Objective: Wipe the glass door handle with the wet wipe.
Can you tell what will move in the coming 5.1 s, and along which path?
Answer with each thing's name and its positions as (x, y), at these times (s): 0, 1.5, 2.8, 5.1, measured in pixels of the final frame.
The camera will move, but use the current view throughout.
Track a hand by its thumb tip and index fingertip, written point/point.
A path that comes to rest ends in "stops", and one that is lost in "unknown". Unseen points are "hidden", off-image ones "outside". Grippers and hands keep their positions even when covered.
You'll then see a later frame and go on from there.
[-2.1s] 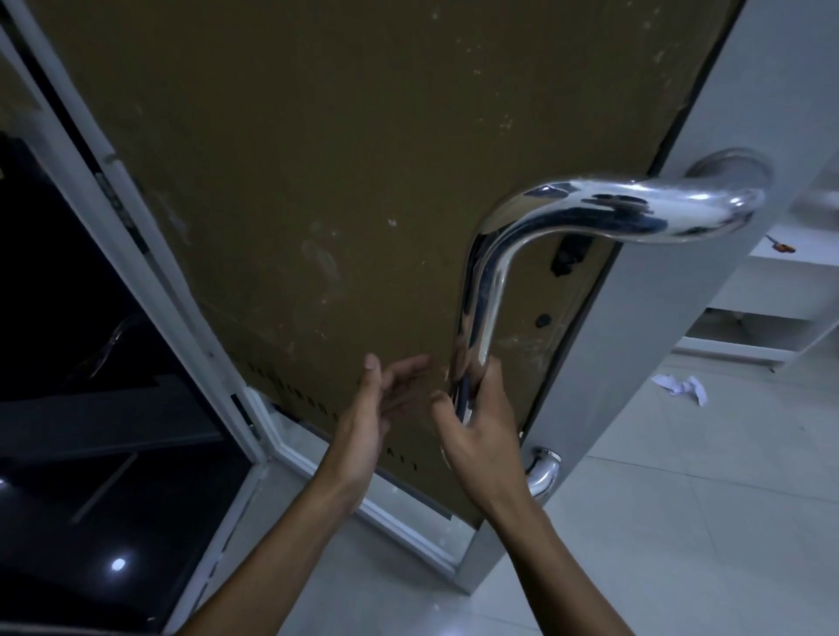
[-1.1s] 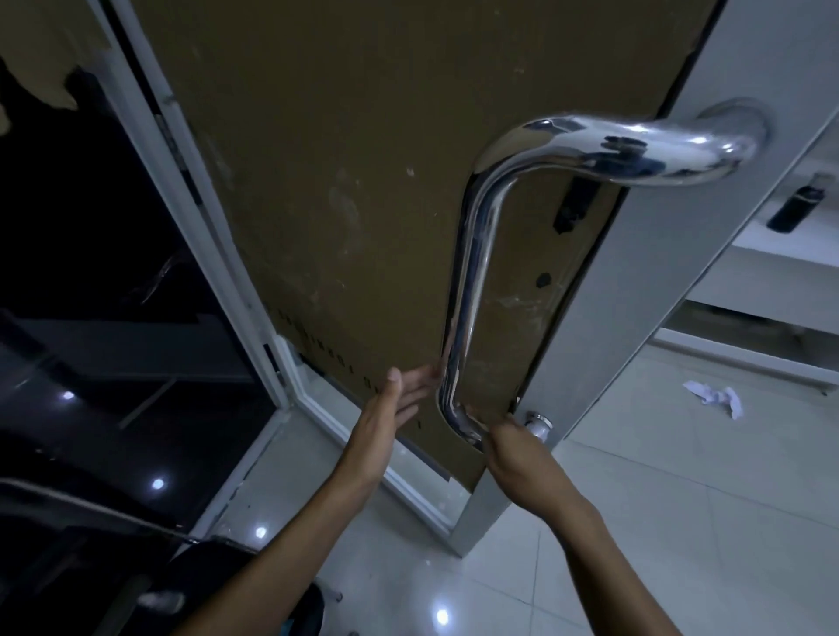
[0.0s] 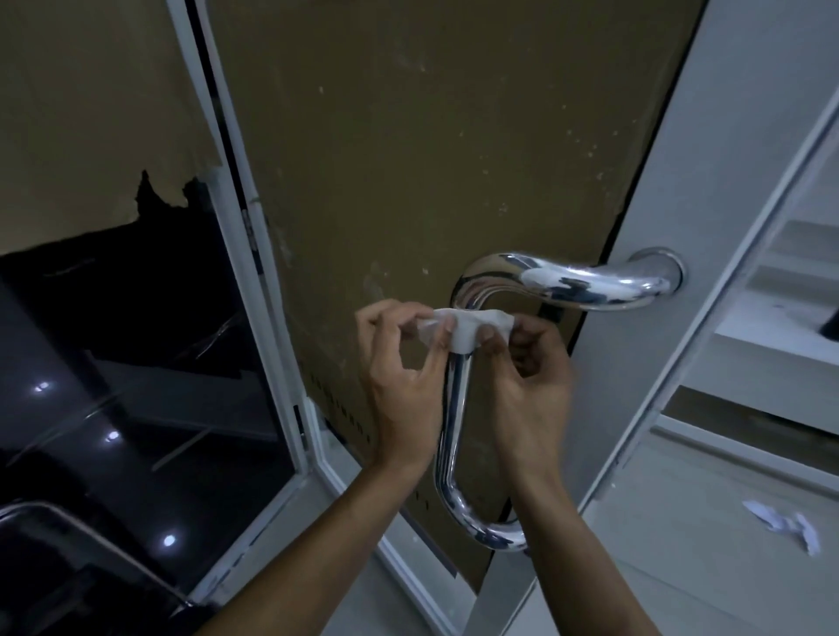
white wet wipe: (465, 328) (467, 301) (453, 502) (489, 523)
left hand: (445, 318)/(433, 312) (482, 307)/(443, 280) (463, 497)/(473, 510) (450, 547)/(477, 509)
right hand: (488, 325)/(497, 319) (527, 350)/(512, 343) (504, 506)/(495, 502) (478, 583)/(477, 527)

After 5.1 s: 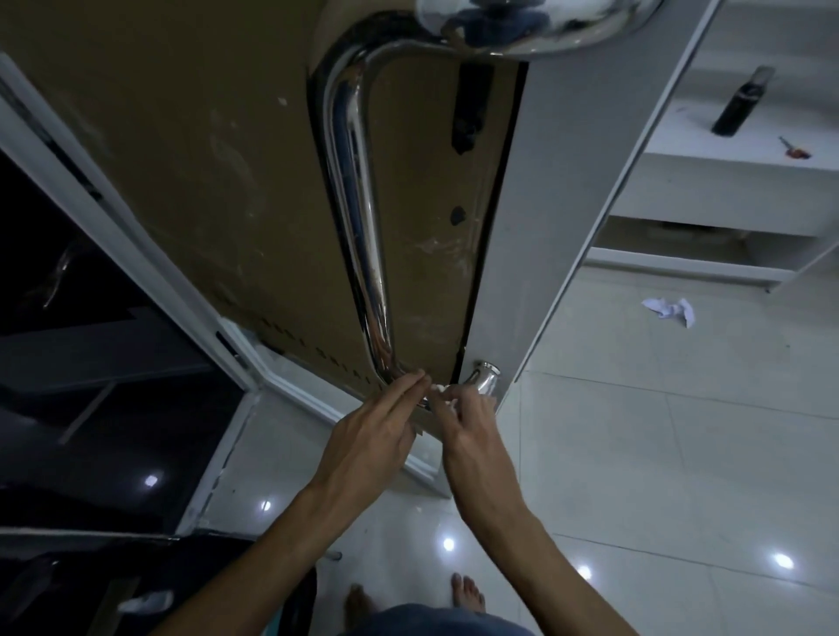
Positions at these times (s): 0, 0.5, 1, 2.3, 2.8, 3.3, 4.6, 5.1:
white wet wipe: (440, 392) (440, 391) (485, 388) (474, 419) (447, 400) hidden (389, 379) (404, 401)
left hand: (406, 426)/(426, 384) (402, 421)/(425, 379) (413, 418)/(431, 385) (405, 418)/(431, 384) (398, 418)/(429, 384) (396, 418)/(428, 378) (346, 371)/(368, 339) (350, 370)/(369, 342)
right hand: (441, 449)/(430, 400) (443, 439)/(433, 395) (471, 400)/(470, 380) (478, 413)/(491, 395) (464, 436)/(452, 392) (481, 394)/(469, 362) (400, 368)/(393, 344) (410, 386)/(411, 378)

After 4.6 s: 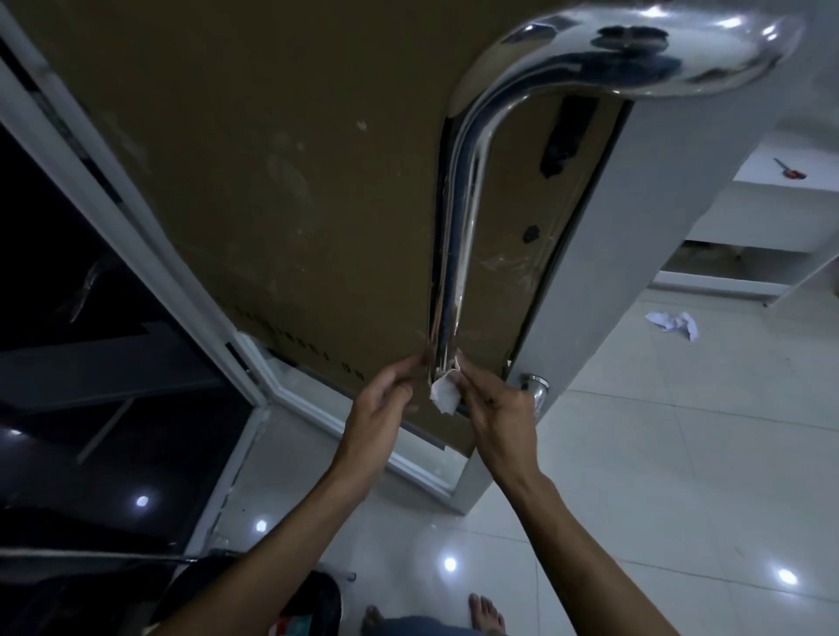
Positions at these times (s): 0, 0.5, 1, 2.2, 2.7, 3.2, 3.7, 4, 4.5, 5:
white wet wipe: (446, 392) (459, 414) (470, 416) (450, 398) (533, 397) (536, 407) (538, 417) (528, 416) (490, 440) (510, 399)
left hand: (404, 385)/(427, 353) (408, 383)/(430, 355) (407, 385)/(431, 362) (440, 429)/(456, 409) (475, 436)/(489, 403) (464, 438)/(483, 408) (458, 433)/(481, 405) (453, 428)/(479, 406) (420, 411)/(447, 402) (396, 397)/(423, 393)
right hand: (457, 381)/(449, 358) (463, 400)/(464, 392) (478, 414)/(476, 397) (475, 433)/(452, 400) (552, 417)/(541, 393) (543, 423)/(527, 391) (542, 416)/(530, 401) (538, 403)/(499, 388) (505, 430)/(494, 424) (503, 425)/(515, 393)

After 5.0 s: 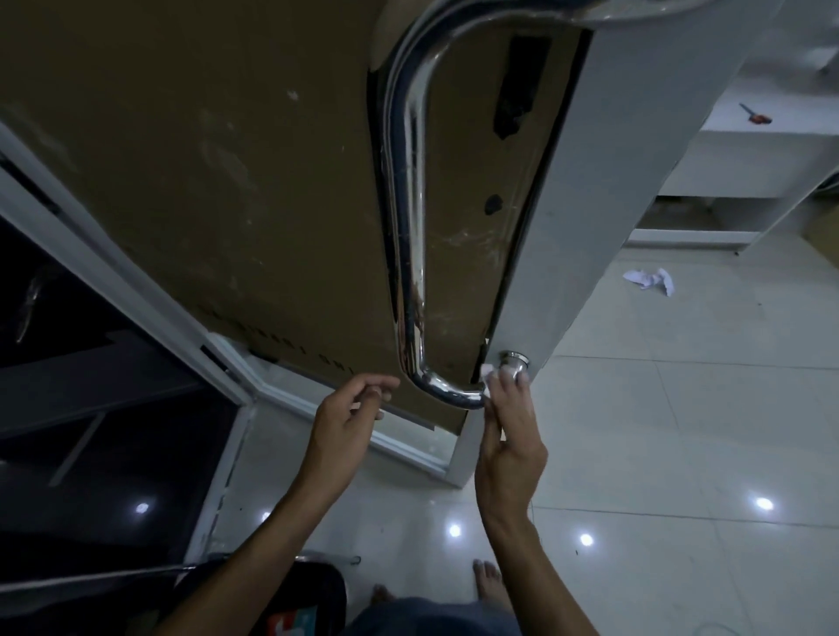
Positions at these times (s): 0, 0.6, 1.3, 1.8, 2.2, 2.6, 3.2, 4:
white wet wipe: (489, 379) (415, 357) (417, 345) (408, 265) (410, 372) (424, 380) (426, 399) (408, 372)
left hand: (371, 389)/(398, 383) (364, 371)/(388, 362) (378, 355)/(400, 325) (368, 355)/(390, 323) (390, 385)/(401, 371) (416, 389)/(408, 380) (416, 402)/(408, 390) (383, 355)/(407, 344)
right hand: (485, 406)/(494, 373) (427, 342)/(400, 354) (422, 352)/(424, 341) (415, 259)/(425, 257) (416, 378)/(427, 374) (421, 385)/(434, 368) (448, 389)/(449, 394) (414, 377)/(421, 379)

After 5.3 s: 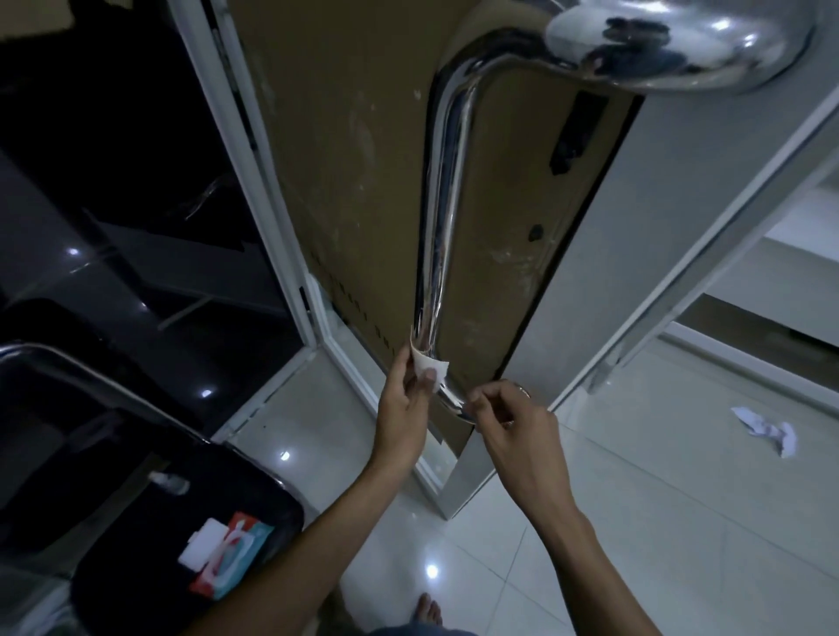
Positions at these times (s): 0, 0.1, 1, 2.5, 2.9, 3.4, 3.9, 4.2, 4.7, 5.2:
white wet wipe: (429, 367) (429, 367) (435, 310) (437, 278) (430, 343) (433, 372) (457, 400) (481, 410) (524, 434) hidden
left hand: (433, 366)/(418, 337) (439, 362)/(427, 340) (441, 305)/(434, 299) (452, 268)/(430, 288) (427, 335)/(448, 339) (445, 369)/(449, 372) (470, 395)/(481, 397) (490, 405)/(506, 402) (530, 423)/(533, 440) (509, 416)/(517, 404)
right hand: (475, 397)/(467, 405) (472, 399)/(464, 406) (460, 390)/(451, 398) (538, 293)/(462, 273) (525, 350)/(468, 336) (497, 409)/(463, 384) (542, 443)/(501, 405) (565, 440)/(514, 406) (601, 446)/(545, 419) (610, 453)/(559, 439)

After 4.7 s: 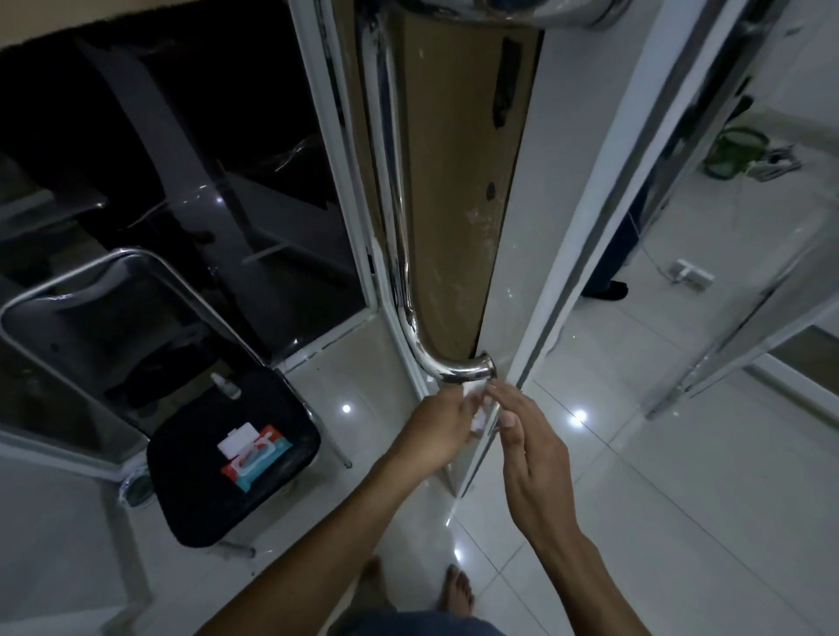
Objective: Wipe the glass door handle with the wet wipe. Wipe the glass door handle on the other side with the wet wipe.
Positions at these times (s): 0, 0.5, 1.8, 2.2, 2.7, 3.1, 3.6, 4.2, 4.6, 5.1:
white wet wipe: (476, 397) hidden (765, 398) (744, 324) (661, 230) (613, 177) (638, 76) outside outside outside
brown-covered glass door with chrome handles: (439, 177) (439, 177) (439, 177) (439, 177) (439, 177) (439, 177) (439, 177) outside outside outside
left hand: (482, 387)/(487, 407) (465, 376)/(475, 367) (787, 394)/(747, 387) (720, 323)/(732, 318) (647, 227)/(649, 219) (606, 210)/(610, 164) (671, 119)/(650, 102) outside outside (804, 30)/outside
right hand: (516, 410)/(488, 383) (524, 419)/(490, 401) (761, 397)/(746, 387) (763, 318)/(761, 321) (654, 232)/(638, 226) (609, 169)/(595, 169) (639, 63)/(622, 68) outside outside (725, 44)/outside

